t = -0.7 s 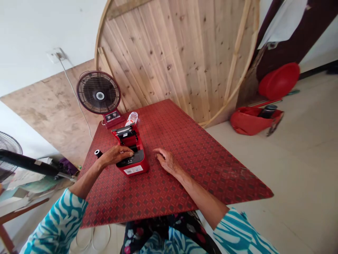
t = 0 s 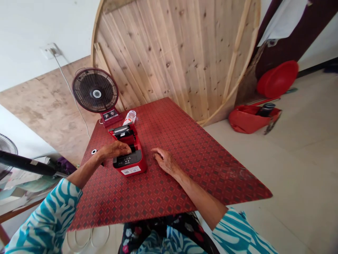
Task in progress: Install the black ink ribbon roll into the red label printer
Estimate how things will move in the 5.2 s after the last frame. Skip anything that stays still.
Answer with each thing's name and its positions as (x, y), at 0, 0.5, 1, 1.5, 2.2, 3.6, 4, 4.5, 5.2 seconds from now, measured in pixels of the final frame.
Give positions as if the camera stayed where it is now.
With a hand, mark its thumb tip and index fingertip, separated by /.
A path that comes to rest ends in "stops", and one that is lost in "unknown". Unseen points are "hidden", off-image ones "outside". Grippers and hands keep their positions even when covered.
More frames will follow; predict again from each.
left hand: (133, 153)/(130, 157) (135, 154)/(138, 154) (133, 154)/(135, 151) (133, 150)/(138, 148) (128, 151)/(132, 151) (128, 174)/(134, 171) (130, 174)/(135, 172) (113, 153)/(112, 147) (120, 155)/(118, 146)
right hand: (156, 155)/(149, 152) (156, 155)/(149, 152) (156, 155)/(150, 153) (156, 156)/(150, 154) (156, 156)/(150, 154) (139, 125)/(136, 125) (138, 139)/(137, 141) (139, 144)/(140, 139) (139, 145)/(139, 136)

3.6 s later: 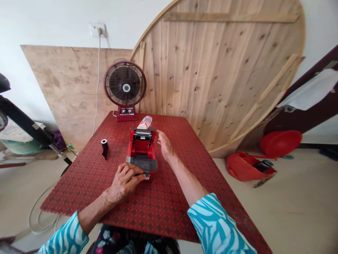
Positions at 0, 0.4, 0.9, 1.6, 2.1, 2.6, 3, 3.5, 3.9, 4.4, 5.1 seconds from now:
red label printer with black lid: (142, 155) (142, 157) (142, 160) (141, 161) (140, 163) (143, 160) (143, 160) (142, 158) stops
black ribbon roll with white core: hidden hidden hidden hidden hidden hidden (133, 151) (133, 151) (148, 149) (152, 153) (129, 124)
left hand: (139, 177)/(146, 177) (140, 178)/(146, 178) (129, 150)/(127, 142) (132, 154)/(130, 144) (130, 153)/(131, 144) (129, 161)/(130, 144) (130, 162)/(132, 144) (130, 161)/(131, 145) (142, 155)/(144, 152) (147, 156)/(145, 152) (123, 129)/(123, 123)
right hand: (160, 132)/(154, 131) (155, 145)/(152, 147) (154, 151)/(154, 145) (153, 152)/(155, 142) (154, 151)/(155, 143) (158, 154)/(157, 149) (158, 154)/(156, 151) (157, 154)/(155, 150) (156, 153)/(153, 149) stops

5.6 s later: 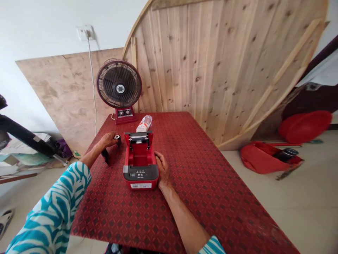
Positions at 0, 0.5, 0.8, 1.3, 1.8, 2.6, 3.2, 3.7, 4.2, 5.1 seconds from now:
black ribbon roll with white core: (105, 153) (103, 151) (101, 151) (142, 156) (143, 158) (146, 163) (139, 164) stops
left hand: (118, 142)/(118, 139) (102, 153)/(102, 145) (103, 153)/(102, 149) (137, 159)/(141, 152) (141, 159)/(145, 156) (141, 160)/(140, 161) (142, 185)/(145, 185) (140, 188)/(146, 188) (140, 187)/(146, 188) (129, 162)/(128, 150)
right hand: (156, 157)/(153, 153) (156, 157)/(153, 152) (155, 157)/(152, 152) (155, 157)/(151, 151) (155, 156)/(151, 151) (155, 157)/(151, 151) (155, 158)/(152, 152) (157, 153)/(154, 148) (154, 142)/(149, 146) (153, 157)/(151, 147)

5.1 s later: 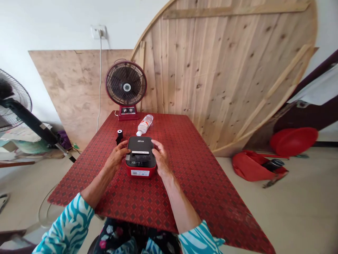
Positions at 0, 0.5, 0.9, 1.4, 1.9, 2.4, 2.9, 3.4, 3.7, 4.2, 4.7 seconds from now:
black ribbon roll with white core: (142, 150) (142, 150) (142, 150) (142, 150) (142, 150) (142, 150) (142, 150) (144, 145) (142, 145) (145, 146) (97, 135)
left hand: (131, 151)/(130, 142) (127, 158)/(129, 147) (127, 158)/(130, 146) (127, 158)/(130, 146) (127, 159)/(130, 147) (127, 157)/(130, 146) (132, 131)/(133, 127) (137, 150)/(141, 148) (138, 149)/(142, 145) (137, 149)/(140, 144) (98, 141)/(96, 133)
right hand: (152, 149)/(151, 141) (156, 152)/(154, 147) stops

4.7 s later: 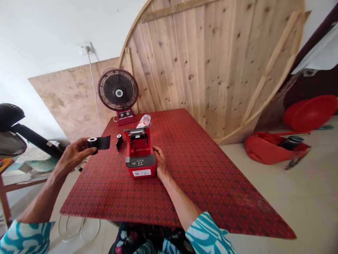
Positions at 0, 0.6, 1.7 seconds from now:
black ribbon roll with white core: (93, 144) (88, 141) (113, 153)
left hand: (96, 149)/(94, 142) (92, 143)/(87, 137) (118, 154)/(116, 149)

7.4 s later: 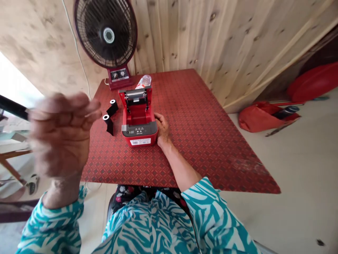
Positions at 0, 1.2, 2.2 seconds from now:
black ribbon roll with white core: (114, 106) (114, 106) (102, 97)
left hand: (76, 117)/(77, 98) (96, 115)/(98, 113) (104, 94)/(106, 94)

